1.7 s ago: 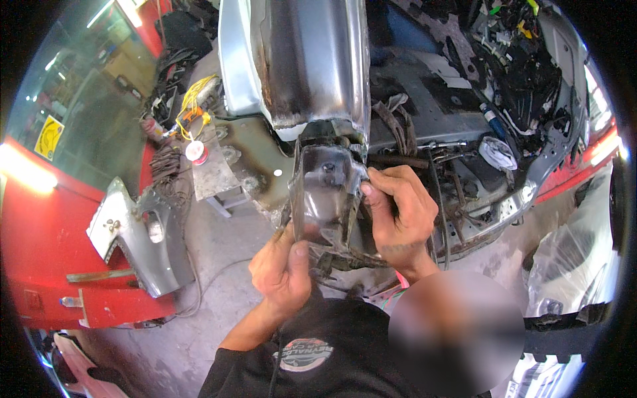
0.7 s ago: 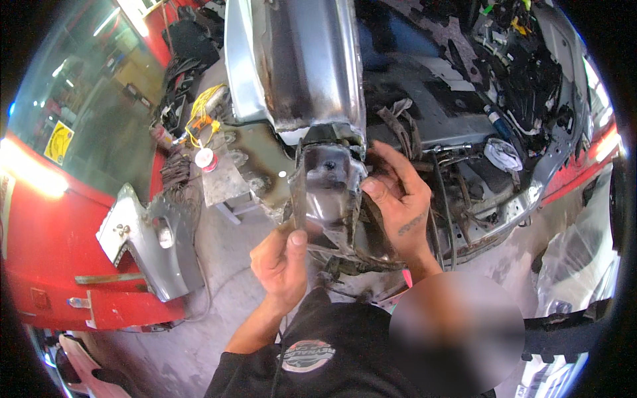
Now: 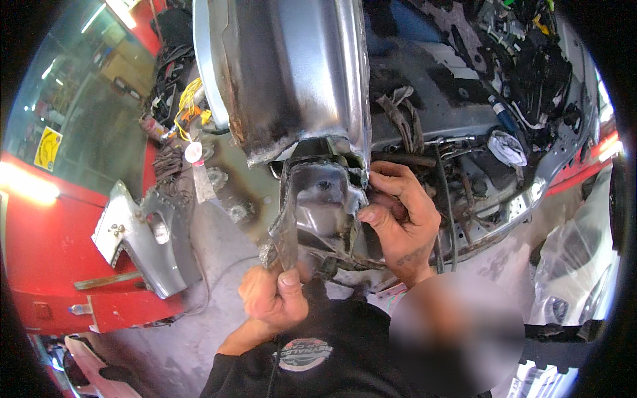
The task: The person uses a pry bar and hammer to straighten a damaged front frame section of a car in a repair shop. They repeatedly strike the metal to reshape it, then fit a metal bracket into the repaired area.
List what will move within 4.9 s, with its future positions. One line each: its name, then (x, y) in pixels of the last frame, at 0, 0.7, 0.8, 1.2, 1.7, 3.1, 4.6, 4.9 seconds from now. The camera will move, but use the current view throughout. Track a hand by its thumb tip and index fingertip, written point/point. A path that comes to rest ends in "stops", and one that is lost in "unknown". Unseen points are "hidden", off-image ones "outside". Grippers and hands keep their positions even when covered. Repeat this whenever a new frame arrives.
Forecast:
left hand: (291, 266)/(293, 262) (289, 267)/(289, 268) (290, 267)/(288, 267) (298, 275)/(298, 267) (290, 266)/(292, 256) (315, 261)/(305, 237) (310, 247)/(306, 246) (306, 232)/(303, 237)
right hand: (355, 212)/(370, 177) (359, 210)/(367, 176) (359, 211)/(368, 175) (358, 221)/(370, 187) (352, 212)/(364, 175) (363, 208)/(376, 175) (357, 210)/(370, 200) (361, 197)/(371, 194)

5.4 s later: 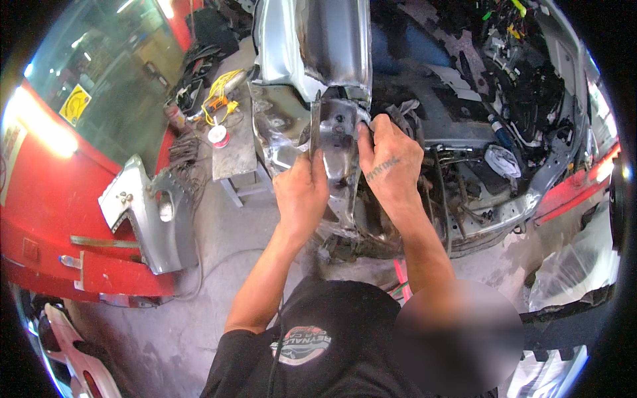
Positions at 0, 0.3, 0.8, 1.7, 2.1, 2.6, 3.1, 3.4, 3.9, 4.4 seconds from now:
bent sheet-metal bracket: (337, 122) (334, 123) (329, 158) (329, 140) (328, 139) (340, 100) (334, 104) (334, 101) (336, 102) (340, 103)
left hand: (319, 153)/(310, 174) (316, 155)/(309, 175) (313, 188)/(309, 205) (308, 167)/(303, 187) (307, 165)/(302, 183) (302, 135)/(293, 135) (297, 119)/(289, 125) (299, 116)/(292, 117) (307, 113)/(303, 116) (312, 98)/(304, 108)
right hand: (363, 127)/(376, 137) (360, 132)/(373, 136) (353, 160)/(363, 159) (358, 147)/(366, 151) (355, 148)/(363, 149) (370, 107)/(382, 108) (365, 106)/(373, 110) (362, 103)/(371, 105) (368, 103)/(373, 94) (370, 103)/(374, 97)

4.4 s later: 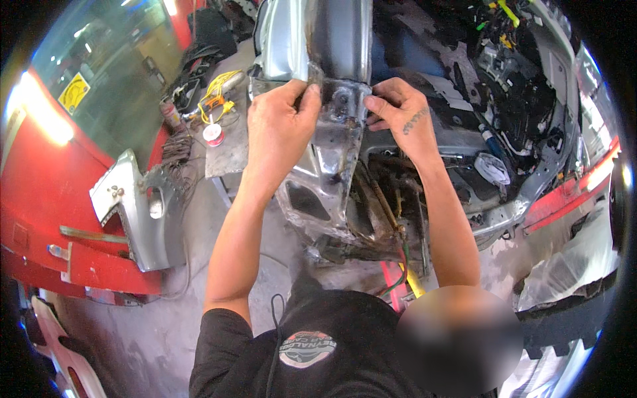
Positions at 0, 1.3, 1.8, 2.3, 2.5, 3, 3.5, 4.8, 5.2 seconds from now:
bent sheet-metal bracket: (339, 98) (346, 91) (351, 83) (368, 152) (366, 156) (356, 155) (353, 160) (348, 158) (347, 150)
left hand: (314, 90)/(305, 100) (324, 90)/(316, 94) (324, 95)/(318, 92) (352, 190)/(342, 177) (349, 192)/(338, 179) (334, 187)/(330, 176) (330, 188)/(328, 179) (327, 186)/(323, 174) (324, 177)/(320, 168)
right hand: (367, 100)/(371, 95) (375, 92)/(381, 96) (382, 96)/(387, 96) (397, 166)/(402, 157) (397, 172)/(399, 158) (386, 175)/(389, 159) (384, 181)/(386, 163) (376, 179)/(378, 163) (373, 172)/(376, 157)

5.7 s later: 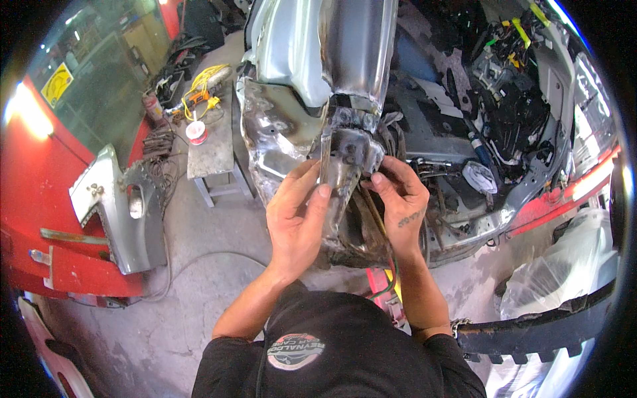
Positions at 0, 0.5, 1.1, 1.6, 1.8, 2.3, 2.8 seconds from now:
bent sheet-metal bracket: (349, 149) (348, 143) (347, 142) (339, 139) (335, 136) (341, 142) (347, 158)
left hand: (326, 189)/(321, 168) (326, 183)/(318, 163) (322, 175)/(315, 167) (311, 168)/(311, 165) (307, 165)/(308, 162) (317, 176)/(315, 171) (327, 191)/(322, 180)
right hand: (376, 176)/(379, 161) (374, 172)/(379, 156) (368, 167)/(375, 154) (363, 166)/(368, 149) (360, 164)/(367, 148) (364, 164)/(370, 147) (382, 179)/(380, 161)

